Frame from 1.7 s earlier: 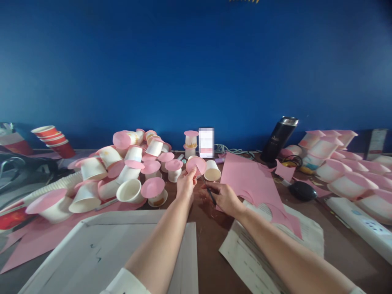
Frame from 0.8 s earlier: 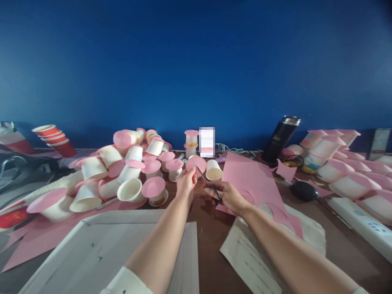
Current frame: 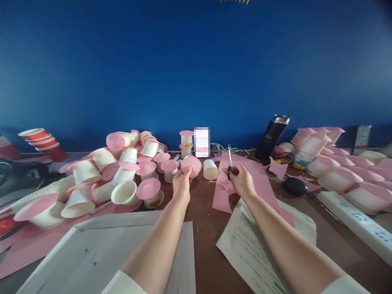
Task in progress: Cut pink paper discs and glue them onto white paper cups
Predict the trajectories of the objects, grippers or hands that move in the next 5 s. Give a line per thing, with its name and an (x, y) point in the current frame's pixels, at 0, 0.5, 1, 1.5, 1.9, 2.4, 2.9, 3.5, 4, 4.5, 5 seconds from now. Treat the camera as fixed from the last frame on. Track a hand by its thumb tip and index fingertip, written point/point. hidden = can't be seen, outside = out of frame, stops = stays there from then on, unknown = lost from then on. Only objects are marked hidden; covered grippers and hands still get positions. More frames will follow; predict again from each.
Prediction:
pink paper disc: (191, 167) (185, 163) (202, 175) (202, 174) (203, 173) (190, 181) (194, 184) (184, 172) (206, 188) (197, 174) (207, 198)
black-handled scissors: (230, 164) (229, 172) (229, 175) stops
plain white paper cup: (210, 169) (210, 169) (210, 169) (210, 169) (216, 170) (218, 161) stops
white pen: hidden hidden hidden hidden hidden hidden (208, 186) (198, 190) (201, 191) (203, 192) hidden
left hand: (192, 166)/(189, 172) (186, 164)/(182, 171) (201, 175)/(198, 180) (200, 174)/(198, 180) (199, 174)/(197, 180) (189, 181)/(186, 187) (189, 183)/(188, 189) (182, 174)/(180, 183) (202, 186)/(200, 192) (197, 181)/(195, 189) (209, 200)/(203, 210)
right hand: (225, 168)/(232, 174) (228, 176)/(231, 176) (227, 178)/(230, 177) unknown

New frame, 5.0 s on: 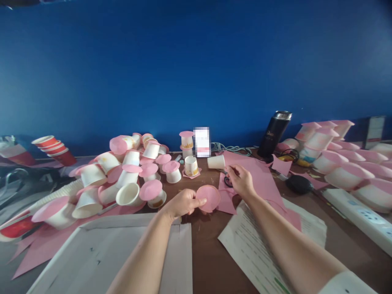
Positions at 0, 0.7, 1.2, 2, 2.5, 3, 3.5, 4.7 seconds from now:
left hand: (210, 200)/(204, 210) (200, 191)/(199, 197) (201, 191)/(198, 198) (200, 192)/(198, 197) (201, 192)/(200, 195) (201, 190)/(198, 190) (200, 189)/(196, 190) (197, 192)/(194, 194)
right hand: (227, 167)/(226, 170) (240, 156)/(239, 161) (307, 133)/(309, 133) (240, 181)/(240, 175) (245, 172)/(242, 172) (210, 170)/(207, 172) (199, 172)/(197, 174) (176, 175)/(177, 160)

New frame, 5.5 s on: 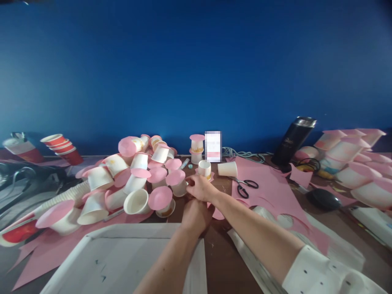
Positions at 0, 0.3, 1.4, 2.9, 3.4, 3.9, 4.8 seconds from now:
pink paper disc: (219, 212) (219, 214) (218, 220) stops
right hand: (188, 188)/(184, 183) (194, 183)/(190, 182) (250, 174)/(245, 172) (260, 242)/(244, 229) (258, 242)/(240, 228) (264, 245)/(249, 236) (238, 187)/(232, 180)

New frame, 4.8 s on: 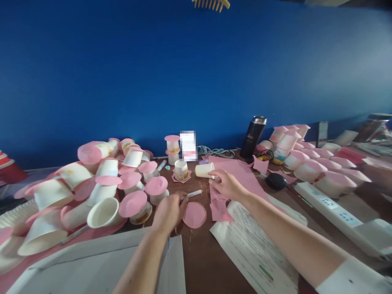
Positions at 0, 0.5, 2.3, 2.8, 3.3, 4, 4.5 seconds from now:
purple glue stick: hidden hidden (200, 158) (218, 133) (211, 189) (212, 191) (213, 192)
purple glue cap: hidden hidden hidden (208, 143) (200, 199) (203, 204) (207, 207)
left hand: (186, 198)/(187, 197) (184, 196)/(186, 196) (186, 196)/(188, 194) (185, 194)/(188, 193) (190, 193)/(192, 190) (191, 195)/(194, 192) (192, 197)/(195, 193)
right hand: (211, 181)/(206, 176) (207, 156)/(204, 157) (200, 161)/(200, 157) (216, 135)/(217, 134) (215, 185)/(214, 188) (215, 185)/(210, 189) (214, 184)/(209, 187)

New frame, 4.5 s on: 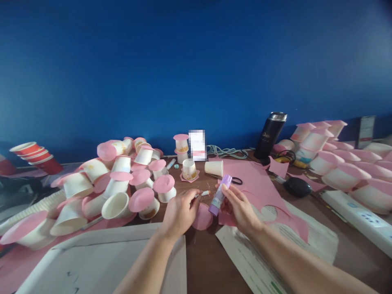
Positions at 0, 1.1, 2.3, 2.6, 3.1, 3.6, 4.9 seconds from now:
white pen: (203, 194) (195, 192) stops
purple glue stick: (220, 194) (214, 191) (220, 196) (243, 177) (229, 183) (225, 188) (229, 195)
purple glue cap: (214, 210) (209, 205) (205, 204) (197, 193) (186, 186) (186, 200) (186, 200)
left hand: (198, 198)/(202, 194) (210, 202)/(205, 186) (208, 209)/(206, 202) (199, 196)/(198, 189) (186, 190)/(183, 177) (191, 210)/(193, 213) (194, 225)/(193, 218)
right hand: (222, 186)/(217, 188) (216, 195)/(209, 182) (216, 194)/(222, 213) (240, 171)/(243, 185) (224, 182)/(226, 196) (221, 188)/(216, 190) (229, 193)/(220, 199)

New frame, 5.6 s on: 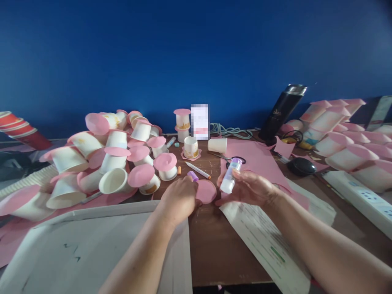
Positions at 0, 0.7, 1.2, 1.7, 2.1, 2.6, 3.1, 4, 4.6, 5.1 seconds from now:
pink paper disc: (206, 192) (206, 191) (209, 191) (213, 188) (216, 192) (210, 197) (205, 200) (202, 198) stops
purple glue stick: (232, 174) (229, 171) (229, 168) (237, 165) (233, 166) (218, 176) (211, 179) (217, 179) (216, 191) (222, 181)
left hand: (199, 199)/(196, 193) (200, 200)/(197, 196) (209, 198)/(208, 193) (211, 190)/(211, 190) (211, 184)/(208, 190) (204, 178)/(200, 188) (204, 178)/(202, 188) (203, 180)/(201, 190) stops
right hand: (233, 171)/(223, 178) (228, 168)/(220, 173) (229, 164)/(220, 168) (236, 160)/(229, 163) (231, 164)/(222, 168) (212, 185)/(208, 179) (207, 188)/(208, 185) (210, 186)/(208, 181) (212, 197)/(206, 191) (215, 188)/(215, 189)

